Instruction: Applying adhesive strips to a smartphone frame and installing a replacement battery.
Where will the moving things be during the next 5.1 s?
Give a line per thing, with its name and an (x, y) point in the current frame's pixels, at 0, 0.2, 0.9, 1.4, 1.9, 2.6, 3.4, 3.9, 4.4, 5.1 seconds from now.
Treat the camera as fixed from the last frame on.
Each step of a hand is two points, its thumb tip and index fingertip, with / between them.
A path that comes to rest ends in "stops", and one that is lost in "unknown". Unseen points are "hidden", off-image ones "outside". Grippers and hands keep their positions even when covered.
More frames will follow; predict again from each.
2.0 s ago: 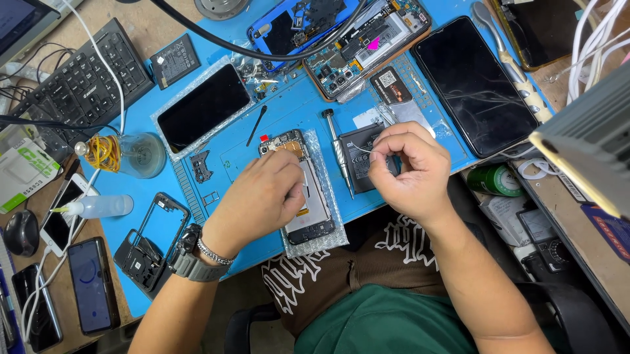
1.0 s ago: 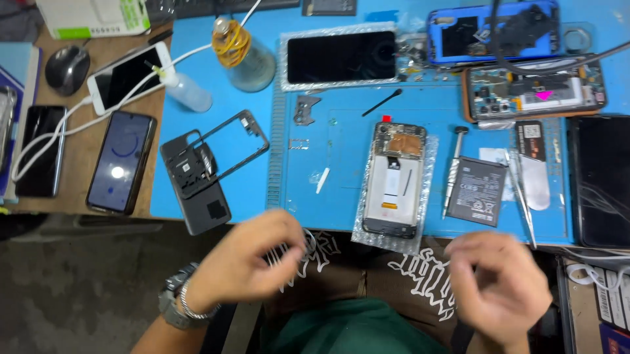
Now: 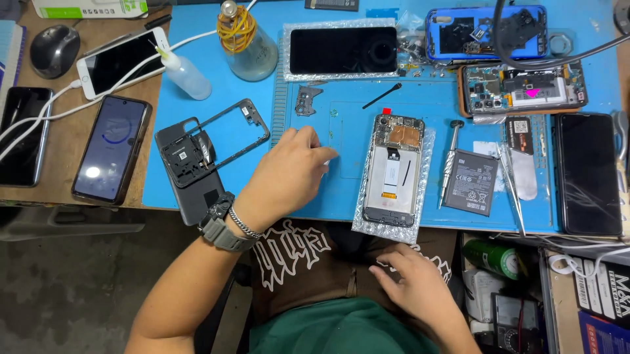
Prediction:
thin adhesive strip: (339, 190) (346, 200) (377, 243) (376, 231) (380, 224) (382, 221) (382, 221) (387, 225) (384, 222) hidden
left hand: (321, 165)/(332, 156) (322, 172)/(327, 164) (371, 245)/(375, 231) (366, 229)/(367, 228) (378, 232)/(379, 229) (383, 232)/(380, 230) (383, 231)/(382, 228) (390, 235)/(386, 232) (372, 226)/(370, 226) (307, 191)/(312, 194)
right hand: (374, 271)/(378, 263) (375, 273)/(378, 264) (385, 246)/(381, 252) (386, 239)/(389, 232) (381, 239)/(379, 227) (384, 238)/(379, 227) (383, 236)/(379, 226) (388, 237)/(383, 229) (392, 230)/(393, 230) (393, 181)/(389, 179)

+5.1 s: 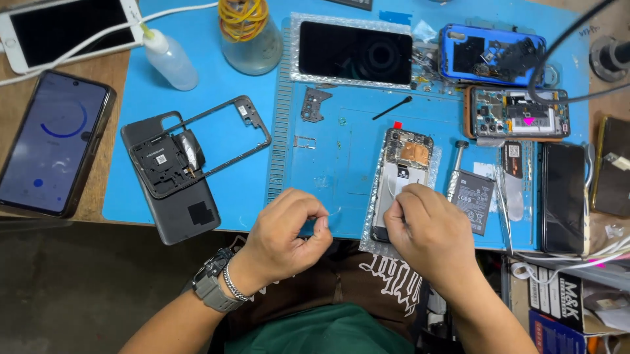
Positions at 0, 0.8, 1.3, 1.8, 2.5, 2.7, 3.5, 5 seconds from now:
thin white adhesive backing liner: (333, 213) (319, 209) (327, 208) stops
left hand: (322, 216)/(327, 219) (311, 212)/(311, 217) (317, 212)/(316, 215) stops
right hand: (405, 203)/(400, 201) (384, 202)/(384, 204) (398, 223)/(391, 213) (397, 186)/(394, 163) (397, 178)/(389, 155) (396, 179)/(389, 158) (399, 178)/(390, 163) (401, 178)/(391, 165)

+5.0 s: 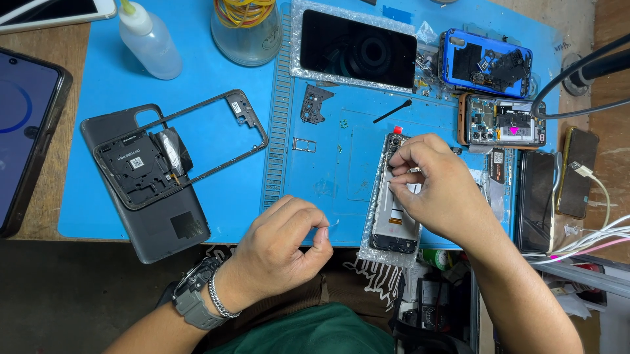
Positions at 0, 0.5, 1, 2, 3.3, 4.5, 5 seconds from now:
black Xiaomi phone battery: (462, 202) (462, 202) (462, 202) (462, 202) (408, 210) (401, 206) (401, 206)
thin white adhesive backing liner: (334, 222) (334, 223) (333, 222) (362, 264) hidden hidden hidden
left hand: (323, 227)/(322, 229) (322, 226)/(321, 230) (321, 226)/(321, 229) (353, 283)/(355, 274) (396, 265)/(393, 208) (396, 260)/(393, 206) (394, 256)/(400, 207)
right hand: (402, 185)/(393, 171) (400, 183)/(389, 169) (406, 189)/(395, 179) (454, 282)/(463, 279) (408, 249)/(411, 194) (445, 235)/(461, 183) (436, 236)/(422, 207)

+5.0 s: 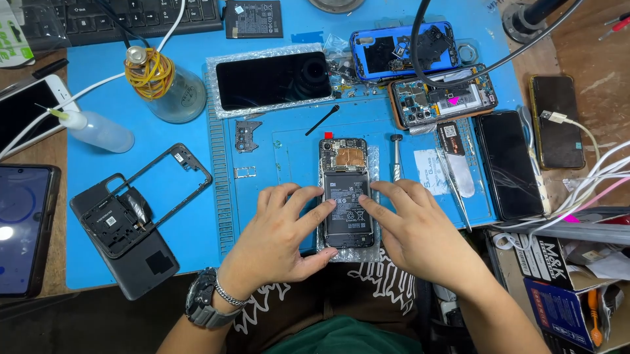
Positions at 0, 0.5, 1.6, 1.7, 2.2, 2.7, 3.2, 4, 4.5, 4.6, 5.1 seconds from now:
black plastic phone midframe: (146, 201) (146, 201) (146, 201) (146, 201) (146, 201) (146, 201) (146, 201) (156, 197) (158, 190) (169, 193) (336, 279)
left hand: (337, 253)/(331, 205) (336, 254)/(340, 203) (328, 252)/(331, 205) (327, 251)/(330, 205) (329, 250)/(331, 203) (332, 252)/(333, 204) (335, 257)/(343, 209) (173, 226)/(148, 165) (175, 231)/(147, 166) (182, 235)/(161, 169) (309, 306)/(334, 289)
right hand: (386, 225)/(362, 201) (389, 228)/(354, 203) (402, 187)/(357, 171) (402, 189)/(357, 171) (387, 194)/(359, 170) (383, 192)/(357, 168) (392, 200)/(363, 180) (405, 204)/(394, 194) (397, 211)/(394, 194) (397, 212)/(396, 194) (344, 344)/(363, 297)

